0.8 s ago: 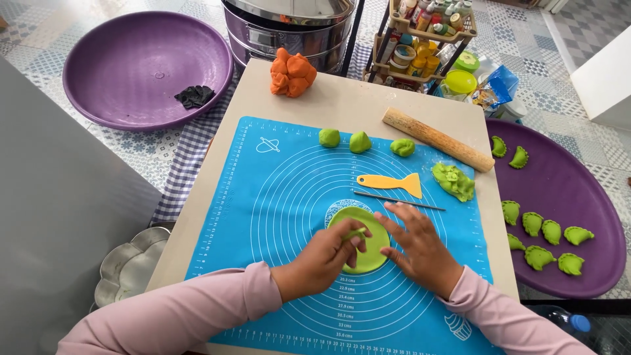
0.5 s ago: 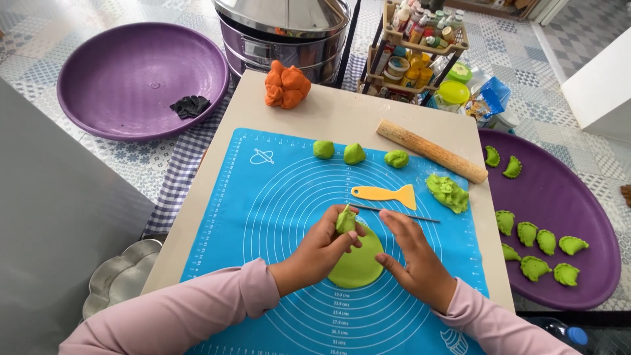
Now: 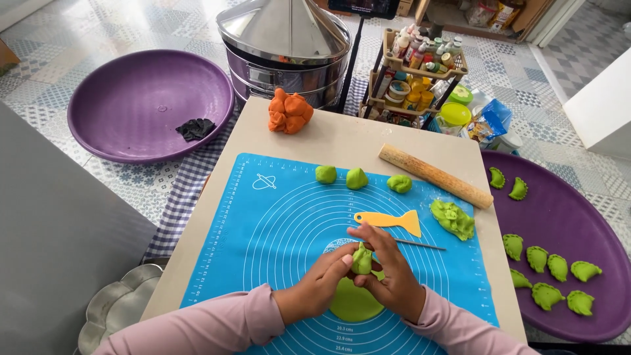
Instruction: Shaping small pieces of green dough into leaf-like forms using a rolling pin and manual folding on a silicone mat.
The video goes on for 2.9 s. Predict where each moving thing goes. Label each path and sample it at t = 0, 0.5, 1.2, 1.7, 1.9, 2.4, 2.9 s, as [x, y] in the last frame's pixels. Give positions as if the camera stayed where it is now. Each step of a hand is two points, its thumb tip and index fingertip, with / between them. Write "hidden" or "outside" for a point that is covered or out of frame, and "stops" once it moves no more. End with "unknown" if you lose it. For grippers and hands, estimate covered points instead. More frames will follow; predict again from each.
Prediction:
small lump of green dough: [362, 260] [366, 274] [359, 276] [366, 285] [364, 288] [357, 289] [359, 287]
left hand: [354, 255]/[377, 253] [368, 279]/[376, 286] [357, 275]/[364, 279] [370, 294]/[377, 295] [371, 297]/[377, 283] [363, 285]/[364, 299] [367, 291]/[372, 293]
right hand: [355, 279]/[354, 232] [364, 287]/[358, 273] [361, 290]/[346, 250] [370, 280]/[354, 276] [376, 292]/[346, 274] [360, 309]/[345, 263] [385, 299]/[353, 270]

